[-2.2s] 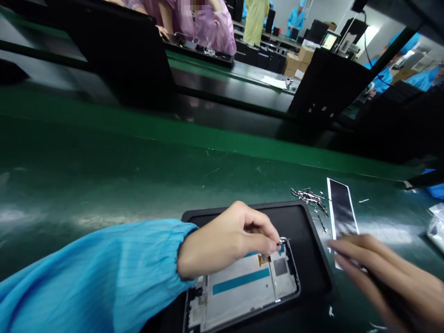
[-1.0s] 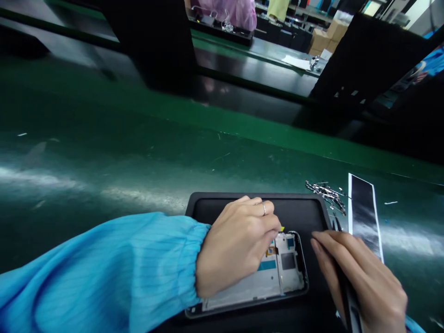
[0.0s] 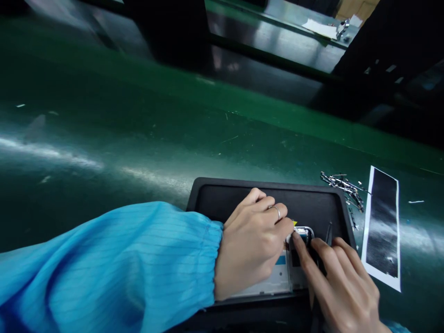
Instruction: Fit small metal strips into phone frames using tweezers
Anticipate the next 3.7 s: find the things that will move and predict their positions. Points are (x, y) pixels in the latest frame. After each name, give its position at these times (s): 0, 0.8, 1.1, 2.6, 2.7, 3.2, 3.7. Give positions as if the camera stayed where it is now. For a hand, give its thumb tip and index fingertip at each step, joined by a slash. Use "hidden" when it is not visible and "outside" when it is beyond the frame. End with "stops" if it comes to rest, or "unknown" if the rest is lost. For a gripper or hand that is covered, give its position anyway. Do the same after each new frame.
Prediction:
black tweezers: (324, 273) (320, 271) (317, 273) (315, 273) (314, 273) (314, 276) (317, 279)
left hand: (291, 225)/(280, 245) (286, 227)/(279, 248) (286, 227)/(280, 247) (287, 224)/(282, 237) (291, 223)/(284, 233) (293, 238)/(286, 242) (282, 218)/(274, 239)
right hand: (318, 272)/(296, 238) (312, 269)/(295, 238) (312, 269)/(292, 239) (309, 259)/(291, 233) (312, 259)/(292, 235) (312, 259)/(291, 232) (313, 259)/(294, 229)

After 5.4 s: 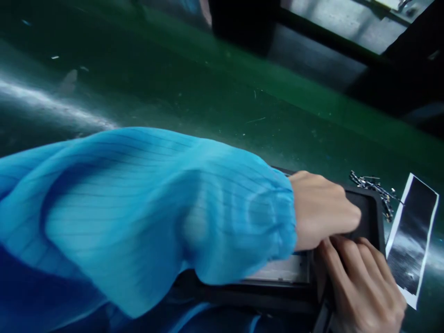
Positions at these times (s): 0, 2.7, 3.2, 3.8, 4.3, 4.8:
black tweezers: (326, 301) hidden hidden (405, 289) (402, 268) outside
small metal strip: hidden hidden hidden hidden (394, 230) outside

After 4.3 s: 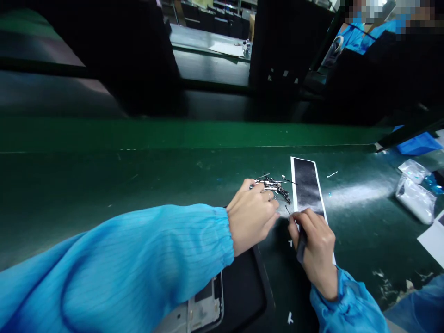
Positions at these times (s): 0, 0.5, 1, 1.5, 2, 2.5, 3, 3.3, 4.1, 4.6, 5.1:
black tweezers: (302, 242) (352, 273) outside outside outside outside outside (216, 318) (213, 305) stops
small metal strip: (288, 211) (306, 230) (332, 280) (308, 313) (244, 309) (191, 301) (191, 261) (187, 263) hidden hidden hidden
left hand: (280, 213)/(273, 217) (306, 233)/(315, 233) (351, 307)/(343, 311) outside (235, 308)/(228, 305) (180, 300)/(186, 315) (177, 265)/(174, 286) (176, 266)/(174, 288) (169, 261)/(172, 283) (168, 266)/(172, 284) (169, 264)/(174, 282)
right hand: (291, 220)/(289, 228) (312, 242)/(312, 252) (332, 289)/(330, 293) (325, 319)/(316, 317) (259, 324)/(252, 325) (201, 320)/outside (222, 288)/(200, 266) (224, 296)/(192, 270) (214, 301)/(196, 270) (215, 297)/(199, 271) (216, 296)/(198, 270)

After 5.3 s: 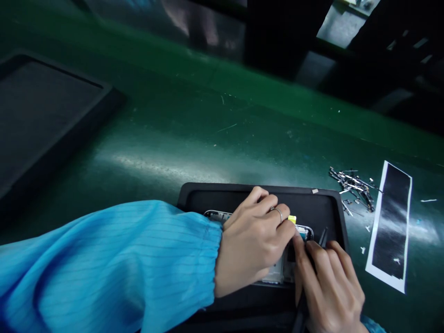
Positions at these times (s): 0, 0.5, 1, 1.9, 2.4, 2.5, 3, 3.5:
black tweezers: (312, 273) (310, 282) (311, 276) (308, 285) (307, 287) (306, 292) (304, 290) (297, 291)
left hand: (285, 225)/(281, 240) (287, 225)/(279, 240) (286, 226)/(280, 240) (288, 226)/(279, 238) (286, 221)/(275, 241) (282, 218)/(274, 237) (277, 218)/(270, 227) (277, 219)/(271, 225)
right hand: (306, 266)/(294, 237) (307, 265)/(293, 237) (305, 264)/(294, 237) (303, 261)/(292, 233) (306, 258)/(290, 231) (306, 257)/(291, 229) (302, 253)/(286, 222) (297, 261)/(284, 228)

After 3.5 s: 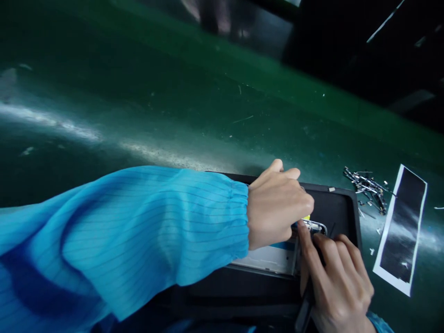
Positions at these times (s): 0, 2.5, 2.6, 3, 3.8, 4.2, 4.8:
black tweezers: (312, 285) (394, 263) (426, 307) outside outside outside (365, 291)
small metal strip: hidden (378, 220) (381, 233) (386, 282) (396, 309) (311, 217) (304, 222)
right hand: (310, 256)/(300, 223) (381, 236)/(373, 238) (392, 257)/(381, 260) (399, 310)/(385, 310) outside (373, 302)/(375, 302) (333, 254)/(329, 246)

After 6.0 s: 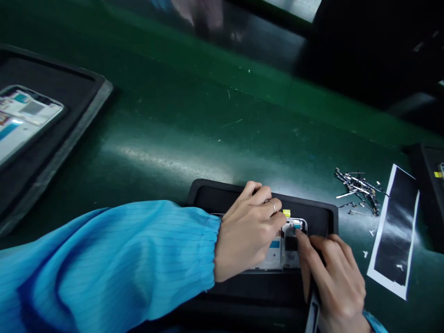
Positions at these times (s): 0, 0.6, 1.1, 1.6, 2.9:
black tweezers: (318, 282) (304, 268) (303, 268) (297, 276) (313, 236)
left hand: (282, 218)/(275, 233) (280, 220)/(276, 234) (284, 219)/(281, 229) (284, 222)/(283, 228) (286, 216)/(283, 232)
right hand: (312, 259)/(296, 231) (303, 255)/(288, 226) (301, 256)/(289, 229) (297, 256)/(287, 239) (297, 252)/(288, 234)

